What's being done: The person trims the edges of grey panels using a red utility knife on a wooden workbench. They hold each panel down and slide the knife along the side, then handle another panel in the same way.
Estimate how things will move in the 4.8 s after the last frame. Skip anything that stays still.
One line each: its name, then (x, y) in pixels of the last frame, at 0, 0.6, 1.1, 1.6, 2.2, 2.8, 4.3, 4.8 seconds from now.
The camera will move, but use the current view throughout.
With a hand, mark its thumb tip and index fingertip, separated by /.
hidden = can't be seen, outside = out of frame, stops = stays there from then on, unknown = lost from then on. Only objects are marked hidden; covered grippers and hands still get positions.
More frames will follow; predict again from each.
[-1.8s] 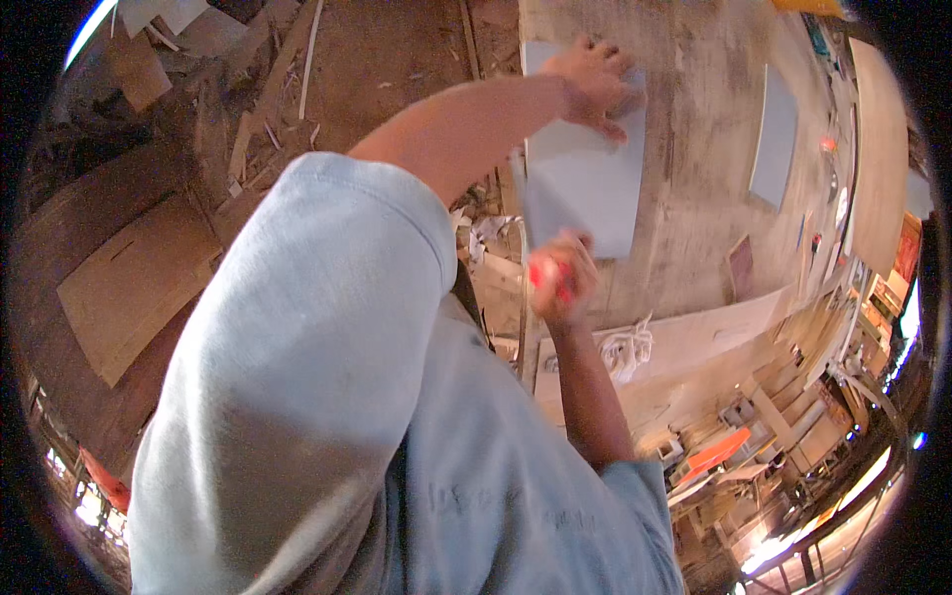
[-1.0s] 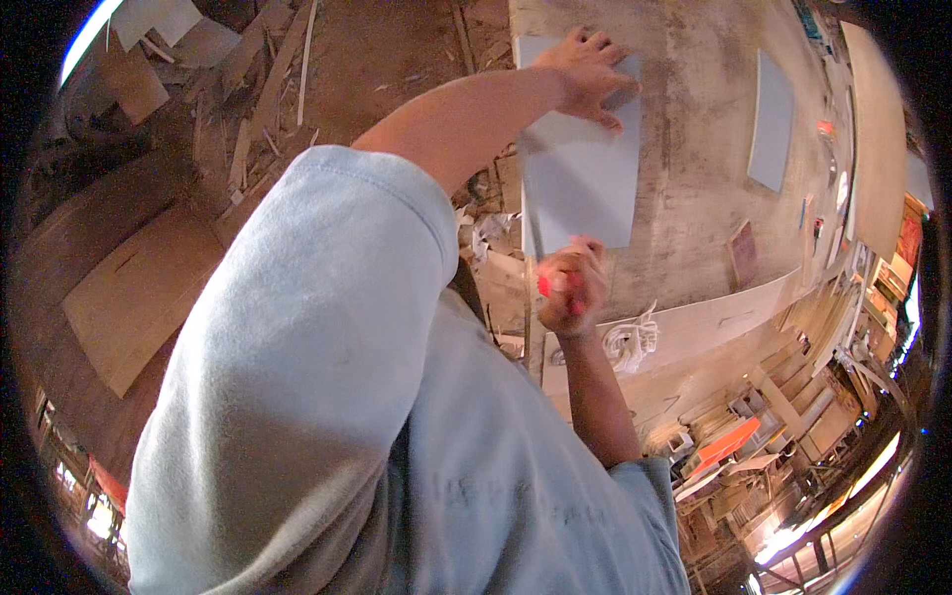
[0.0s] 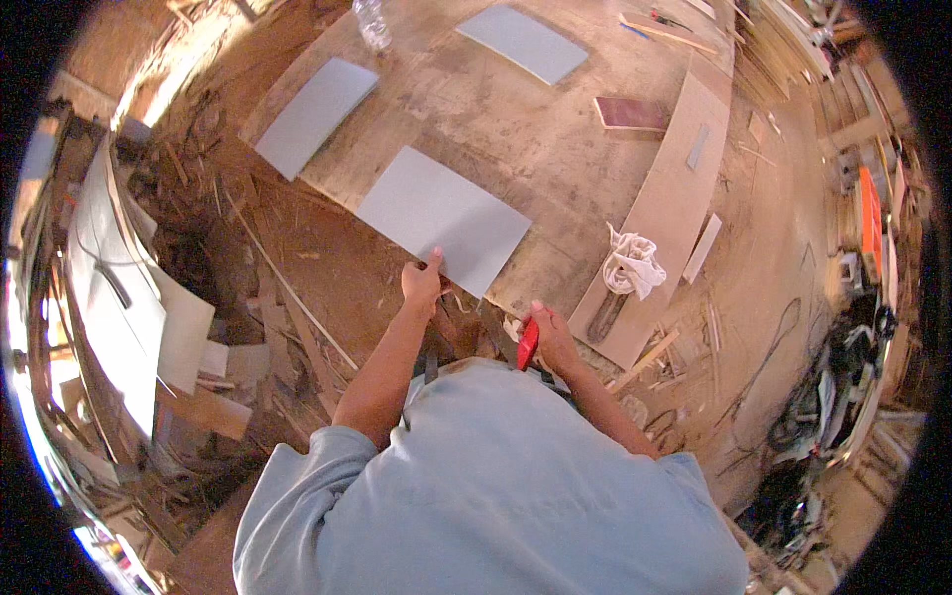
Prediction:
red-handled saw-like knife: (528, 342) (501, 348) (470, 365) (415, 328) (503, 361) (499, 363) (453, 358) (445, 338)
grey rectangular panel: (443, 219) (426, 200) (455, 205) (448, 205) (448, 205) (448, 205) (458, 205) (459, 207)
left hand: (437, 248)/(431, 263) (377, 186)/(382, 186) (423, 214)/(415, 188) (399, 330)/(408, 321) (397, 300)/(405, 289) (374, 230)/(374, 213) (399, 253)/(411, 254) (396, 222)/(380, 204)
right hand: (534, 303)/(522, 325) (531, 316)/(527, 317) (511, 391)/(489, 385) (438, 340)/(430, 346) (479, 364)/(485, 385) (503, 365)/(495, 382) (454, 359)/(460, 387) (445, 347)/(454, 369)

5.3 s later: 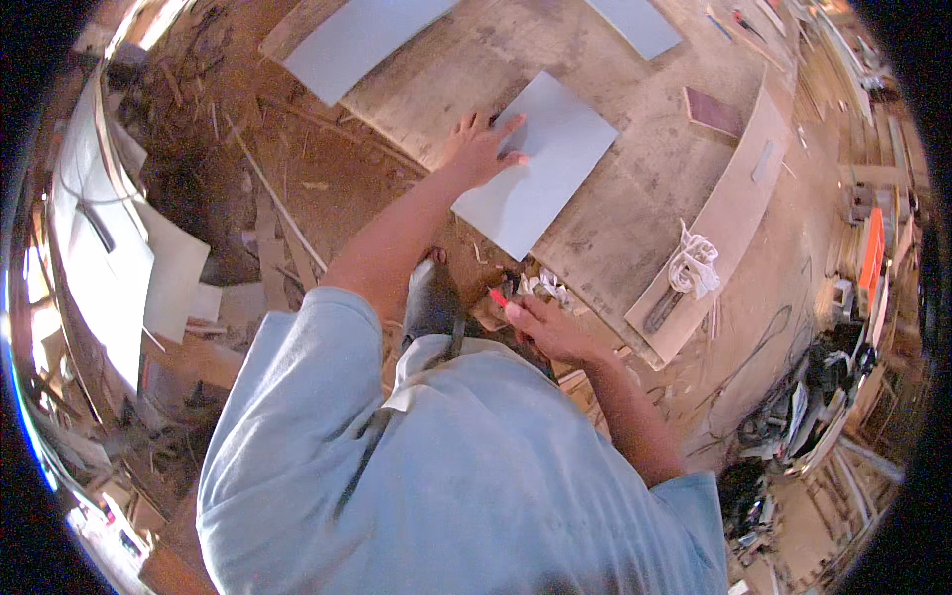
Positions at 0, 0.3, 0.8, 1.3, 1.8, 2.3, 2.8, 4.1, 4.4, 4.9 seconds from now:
red-handled saw-like knife: (498, 299) (498, 240) (494, 227) (499, 231) (498, 234) (500, 237) (487, 225) (465, 206) (458, 204) (459, 197)
left hand: (522, 162)/(519, 119) (539, 159)/(533, 118) (542, 156)/(542, 118) (547, 174)/(549, 121) (546, 174)/(552, 124) (548, 177)/(552, 126) (546, 172)/(549, 121) (539, 171)/(545, 122) (529, 177)/(556, 137) (534, 177)/(557, 137)
right hand: (507, 309)/(511, 324) (504, 243)/(507, 272) (492, 216)/(503, 252) (491, 224)/(510, 257) (489, 234)/(509, 258) (494, 228)/(510, 263) (486, 217)/(507, 255) (458, 196)/(479, 237) (453, 192)/(475, 231) (448, 187)/(474, 228)

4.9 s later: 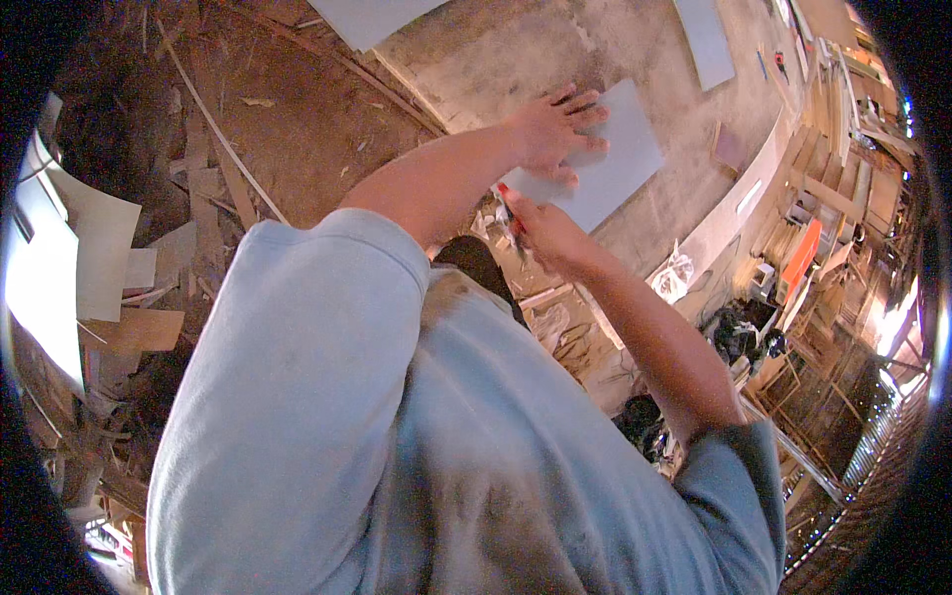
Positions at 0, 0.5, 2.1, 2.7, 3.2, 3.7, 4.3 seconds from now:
red-handled saw-like knife: (509, 205) (512, 211) (510, 306) (577, 272) (544, 265) (533, 254) (532, 245)
grey rectangular panel: (593, 159) (590, 162) (608, 196) (595, 189) (582, 172) stops
left hand: (573, 182)/(605, 145) (573, 182)/(603, 146) (455, 302)/(477, 277) (585, 163)/(582, 114) (575, 154)/(586, 117) stops
right hand: (503, 196)/(516, 238) (507, 196)/(521, 242) (546, 322)/(553, 274) (582, 248)/(566, 260) (538, 240)/(541, 242) (533, 239)/(539, 243) (530, 237)/(535, 239)

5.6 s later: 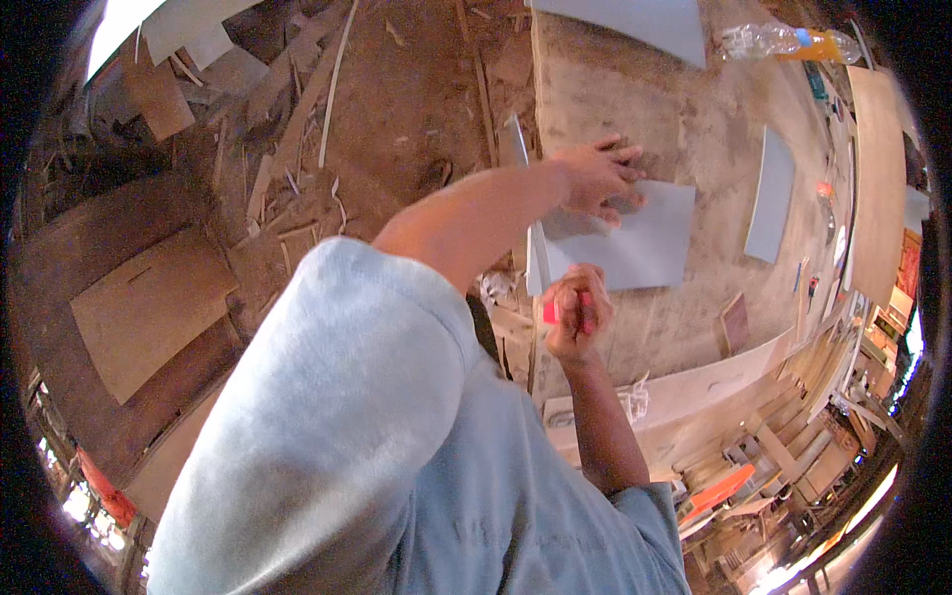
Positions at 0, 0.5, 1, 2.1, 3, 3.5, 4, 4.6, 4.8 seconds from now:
red-handled saw-like knife: (547, 300) (541, 301) (535, 290) (551, 367) (545, 365) (544, 371) (581, 475) (651, 373) (645, 368)
grey rectangular panel: (616, 235) hidden hidden (620, 229) (625, 236) (629, 242) (622, 239) (606, 200) (614, 210)
right hand: (558, 279)/(553, 284) (557, 290)/(552, 297) (554, 277)/(545, 286) (542, 367)/(540, 373) (538, 356)/(519, 353) (543, 360)/(513, 354) (629, 462)/(614, 446) (677, 395)/(665, 382) (675, 388)/(665, 391)

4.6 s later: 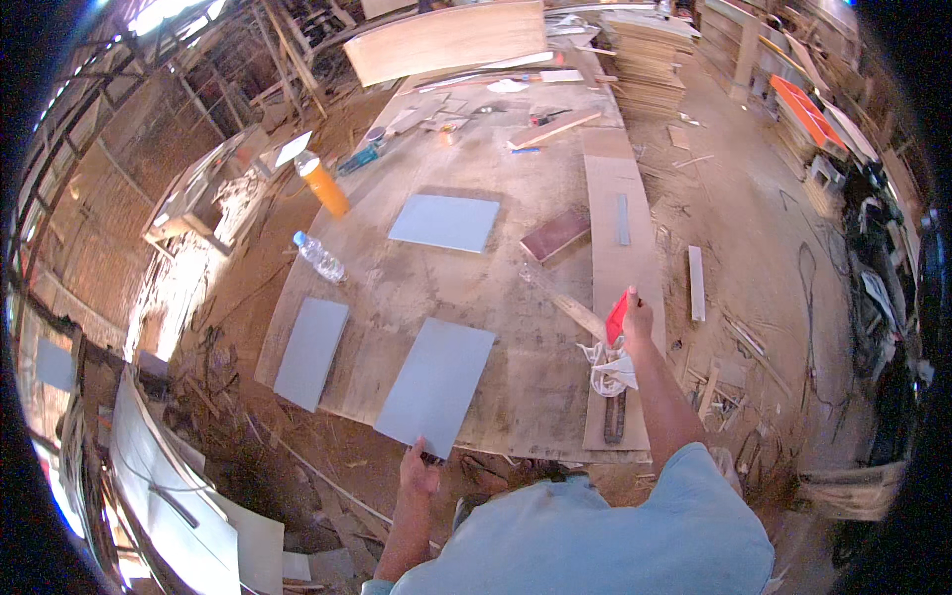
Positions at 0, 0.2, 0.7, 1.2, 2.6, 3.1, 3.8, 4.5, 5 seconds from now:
red-handled saw-like knife: (607, 324) (613, 323) (603, 314) (603, 314) (603, 314) (603, 314) (603, 314) (614, 320) (589, 308)
grey rectangular panel: (436, 385) (437, 384) (441, 393) (417, 410) (453, 218) stops
grey rectangular panel: (311, 353) (311, 353) (311, 353) (311, 353) (312, 358) (338, 399) (428, 404) stops
left hand: (421, 437)/(426, 431) (421, 437)/(423, 428) (407, 456)/(414, 445) (342, 448)/(351, 448) (318, 405)/(317, 409) (312, 427)/(317, 417) (365, 410)/(351, 402) (416, 434)/(414, 436) (386, 446)/(382, 439)
right hand: (632, 288)/(625, 300) (633, 285)/(645, 291) (483, 418)/(481, 423) (441, 450)/(442, 438) (428, 337)/(432, 353) (414, 417)/(411, 413) (470, 463)/(469, 473) (636, 327)/(626, 311) (597, 333)/(592, 305)

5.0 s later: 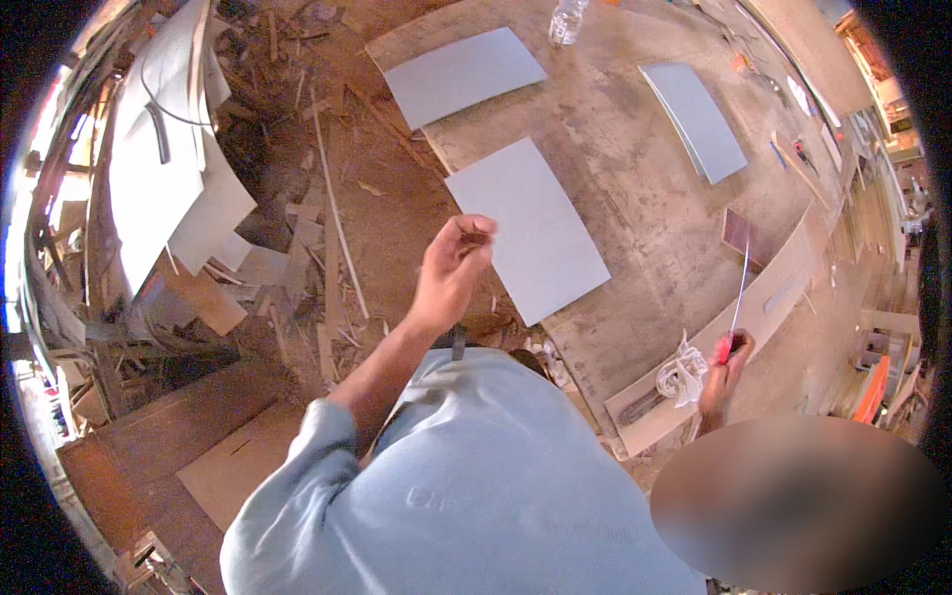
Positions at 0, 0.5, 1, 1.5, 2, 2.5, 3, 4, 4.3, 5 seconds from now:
red-handled saw-like knife: (732, 330) (576, 283) (485, 257) (480, 256) (483, 262) (480, 262) (484, 253) (462, 234) (466, 221) (457, 219)
grey rectangular panel: (531, 229) (531, 229) (537, 238) (556, 252) (555, 260) (555, 256) (554, 259) (556, 261) (553, 247) (555, 257)
left hand: (489, 256)/(488, 243) outside (548, 174)/(555, 149) (555, 198)/(562, 180) (554, 200)/(559, 179) (555, 202)/(559, 180) (553, 202)/(559, 178) (551, 202)/(560, 177) (540, 199)/(560, 173) (540, 205)/(560, 180)
right hand: (716, 351)/(733, 329) (611, 341)/(583, 301) (504, 253)/(490, 283) (489, 254)/(494, 288) (493, 262)/(498, 294) (491, 263)/(492, 295) (487, 254)/(491, 285) (471, 227)/(472, 261) (475, 216)/(475, 258) (464, 218)/(470, 253)

